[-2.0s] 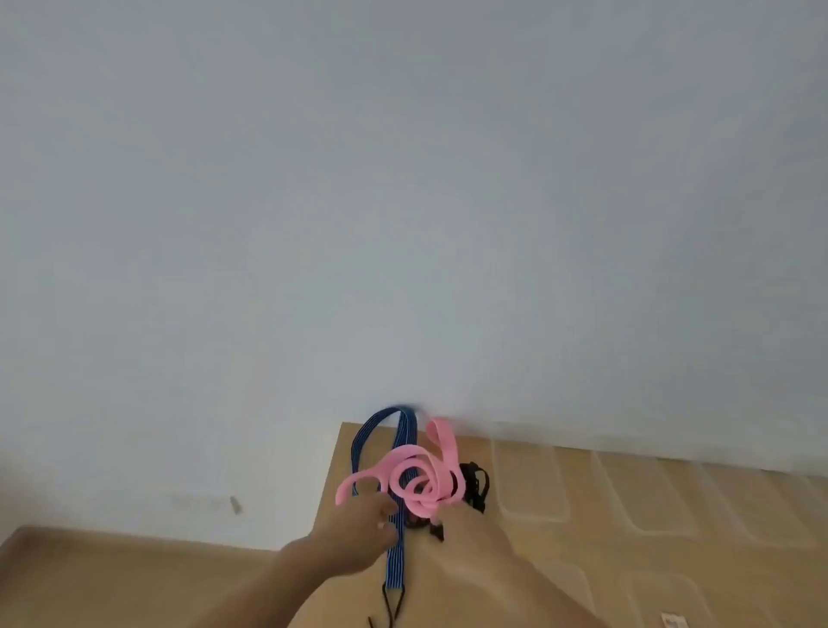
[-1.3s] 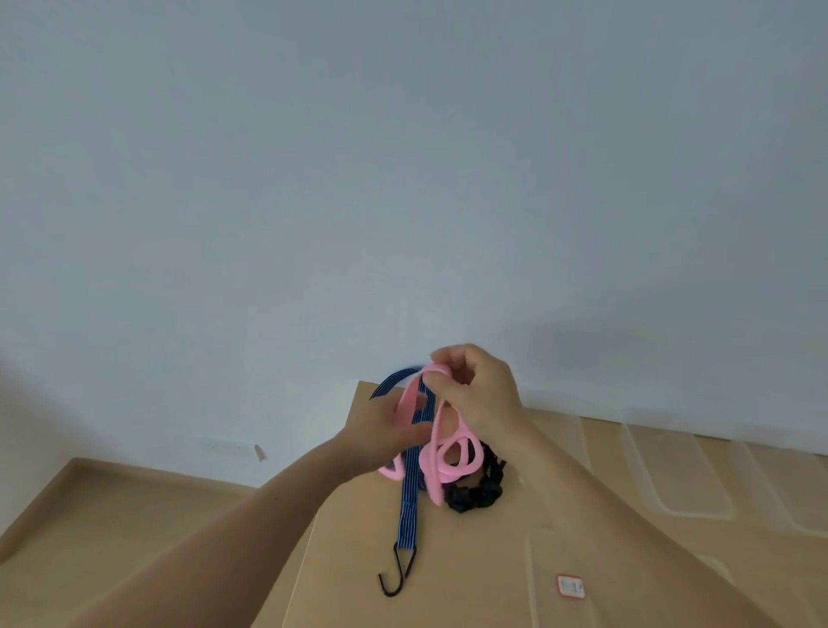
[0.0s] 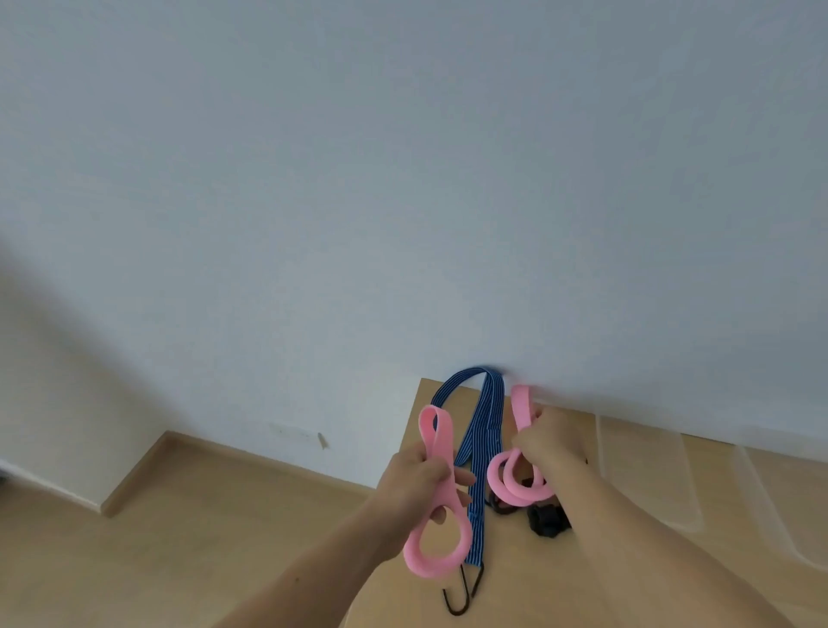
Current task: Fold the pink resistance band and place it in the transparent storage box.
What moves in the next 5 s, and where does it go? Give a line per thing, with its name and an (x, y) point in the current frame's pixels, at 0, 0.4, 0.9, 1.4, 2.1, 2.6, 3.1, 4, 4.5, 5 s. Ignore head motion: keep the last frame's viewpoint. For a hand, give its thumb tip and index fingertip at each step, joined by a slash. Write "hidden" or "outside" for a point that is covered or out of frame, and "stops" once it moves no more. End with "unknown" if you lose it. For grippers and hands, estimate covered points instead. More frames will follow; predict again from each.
pink resistance band: (439, 493) (475, 439) outside outside outside outside stops
pink resistance band: (520, 456) (579, 449) outside outside outside outside stops
blue striped bungee strap: (481, 440) (481, 440) (481, 440) (481, 440) (481, 440) (481, 440) (481, 440) (478, 435) (497, 416) (536, 374)
black strap with hooks: (545, 517) (545, 517) (545, 517) (545, 517) (545, 517) (539, 494) (538, 442) (388, 450) (434, 431) (519, 458)
left hand: (442, 474)/(451, 458) (494, 418)/(495, 439) outside (665, 610)/outside (652, 626)/(633, 581) (484, 496)/(480, 463) (485, 474)/(479, 435) (389, 460)/(386, 446) (458, 414)/(440, 429) (563, 398)/(552, 428)
right hand: (520, 437)/(525, 434) (578, 422)/(573, 422) outside outside (705, 618)/(703, 604) (554, 494)/(522, 441) (520, 447)/(533, 425) (464, 426)/(490, 426) (491, 368)/(497, 398) (540, 320)/(518, 334)

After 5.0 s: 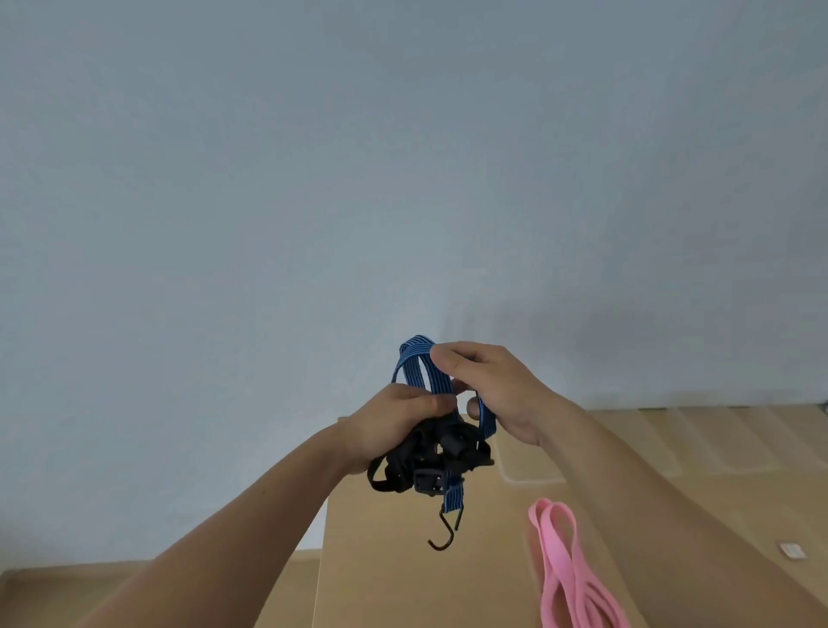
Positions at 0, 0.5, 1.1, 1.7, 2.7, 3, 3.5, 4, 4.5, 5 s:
blue striped bungee strap: (433, 388) (631, 466) outside outside outside outside outside outside outside outside
black strap with hooks: (433, 456) (595, 508) outside outside outside outside outside outside outside outside
left hand: (455, 402)/(453, 427) (606, 433)/(627, 442) outside outside outside outside outside outside outside outside
right hand: (429, 348)/(416, 361) (639, 430)/(600, 440) outside outside outside outside outside outside outside outside

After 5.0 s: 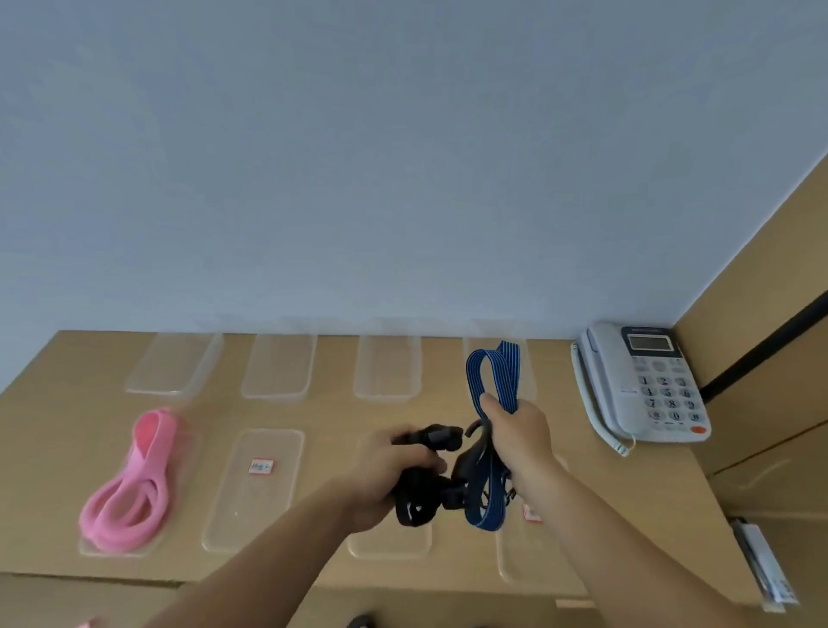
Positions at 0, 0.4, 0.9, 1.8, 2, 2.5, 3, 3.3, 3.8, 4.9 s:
blue striped bungee strap: (493, 434) (520, 461) (568, 474) (562, 466) (562, 426) stops
black strap with hooks: (426, 478) (384, 464) (391, 479) (379, 480) stops
left hand: (440, 471)/(439, 452) (385, 455)/(375, 451) (371, 457)/(365, 453) (428, 472)/(415, 436) (339, 483)/(323, 444) outside outside outside outside outside
right hand: (484, 397)/(491, 421) (497, 425)/(511, 447) (571, 450)/(579, 459) (519, 436)/(534, 398) (404, 468)/(410, 433) outside outside outside outside outside

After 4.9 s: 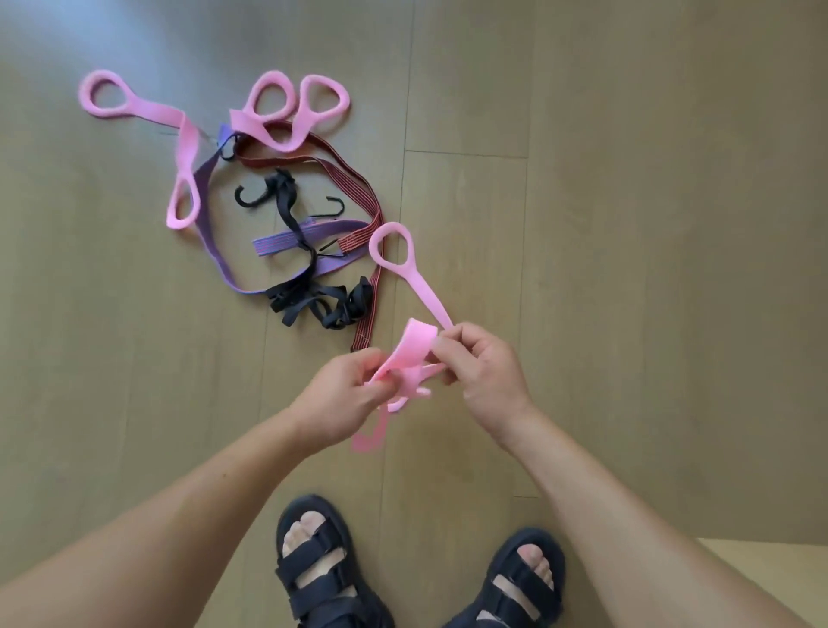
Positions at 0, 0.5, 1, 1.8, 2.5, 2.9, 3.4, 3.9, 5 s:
pink resistance band: (399, 369) (367, 359) (158, 260) hidden hidden hidden hidden hidden hidden
pink resistance band: (427, 298) (427, 325) hidden hidden hidden hidden hidden hidden hidden
left hand: (399, 373)/(397, 388) (369, 371)/(367, 356) unknown

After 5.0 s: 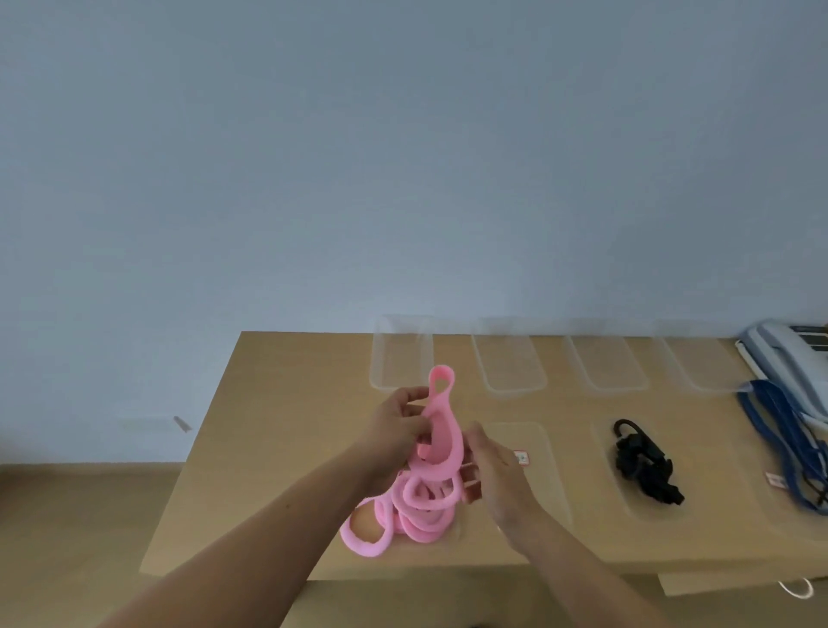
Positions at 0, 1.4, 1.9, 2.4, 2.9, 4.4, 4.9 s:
pink resistance band: (440, 440) (545, 479) (532, 487) stops
left hand: (426, 430)/(433, 395) (488, 484)/(474, 444) outside unknown
right hand: (467, 428)/(439, 454) (531, 452)/(540, 428) outside unknown

